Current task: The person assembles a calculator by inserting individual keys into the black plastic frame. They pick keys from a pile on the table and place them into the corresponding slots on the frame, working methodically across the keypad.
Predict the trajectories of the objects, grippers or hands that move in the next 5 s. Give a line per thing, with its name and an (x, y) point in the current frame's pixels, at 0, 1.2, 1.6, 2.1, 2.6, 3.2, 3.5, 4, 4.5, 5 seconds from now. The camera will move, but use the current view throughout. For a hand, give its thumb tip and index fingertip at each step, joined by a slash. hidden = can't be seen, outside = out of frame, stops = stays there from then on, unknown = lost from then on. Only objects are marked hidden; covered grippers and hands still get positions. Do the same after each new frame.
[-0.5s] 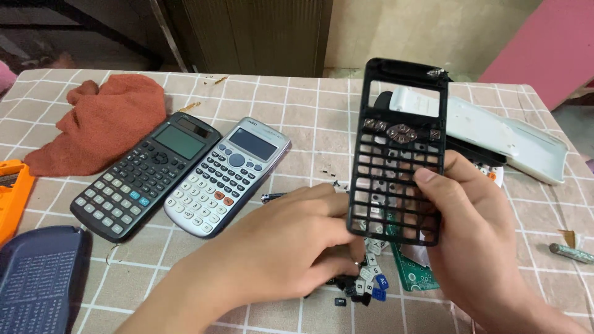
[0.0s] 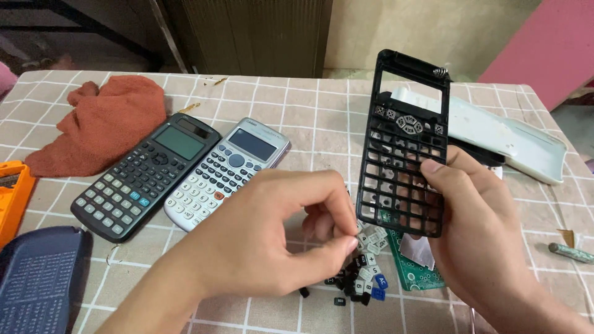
black plastic calculator frame: (405, 144) (339, 203) (335, 205) (334, 211) (334, 211) (337, 210) (337, 208) (337, 210) (336, 205) (422, 140)
small silver calculator key: (357, 238) hidden (338, 187) (341, 187) (344, 186) (346, 183) (347, 183) (384, 161) (417, 141) (448, 122)
left hand: (350, 245)/(340, 244) (342, 176)/(339, 170) (337, 181)/(332, 185) (353, 189)/(341, 190) (351, 187)/(336, 188) (340, 172)/(333, 176) (342, 175)/(335, 179) (346, 183)/(334, 185) (343, 176)/(340, 176) (368, 267)/(349, 259)
right hand: (428, 162)/(414, 164) (359, 219)/(353, 217) (358, 226)/(352, 222) (352, 235)/(352, 230) (352, 235)/(355, 233) (354, 232)/(354, 227) (353, 231)/(352, 225) (350, 238)/(350, 229) (356, 229)/(354, 224) (444, 158)/(441, 162)

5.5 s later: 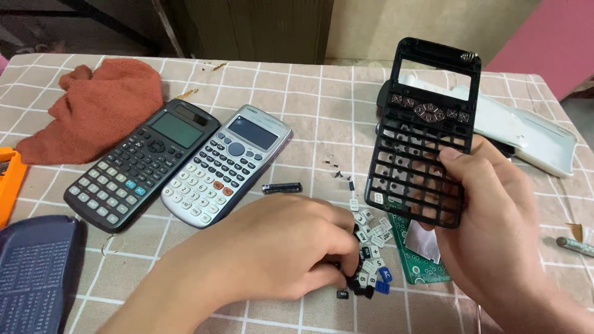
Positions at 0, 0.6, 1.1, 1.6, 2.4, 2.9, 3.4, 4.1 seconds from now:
black plastic calculator frame: (423, 133) (422, 134) (421, 134) (421, 134) (426, 131) (423, 133) (403, 145) (395, 151)
small silver calculator key: (452, 114) (450, 115) (449, 116) (448, 116) (455, 112) (451, 114) (429, 123) (419, 127)
left hand: (339, 279)/(342, 280) (327, 223)/(331, 223) (332, 224)/(357, 223) (347, 236)/(342, 232) (345, 211)/(352, 208) (317, 215)/(334, 215) (317, 211)/(331, 211) (307, 204)/(323, 203)
right hand: (448, 153)/(433, 145) (444, 154)/(431, 144) (446, 154)/(429, 145) (443, 153)/(428, 145) (449, 153)/(433, 142) (447, 153)/(426, 140) (426, 162)/(418, 163) (417, 167)/(411, 169)

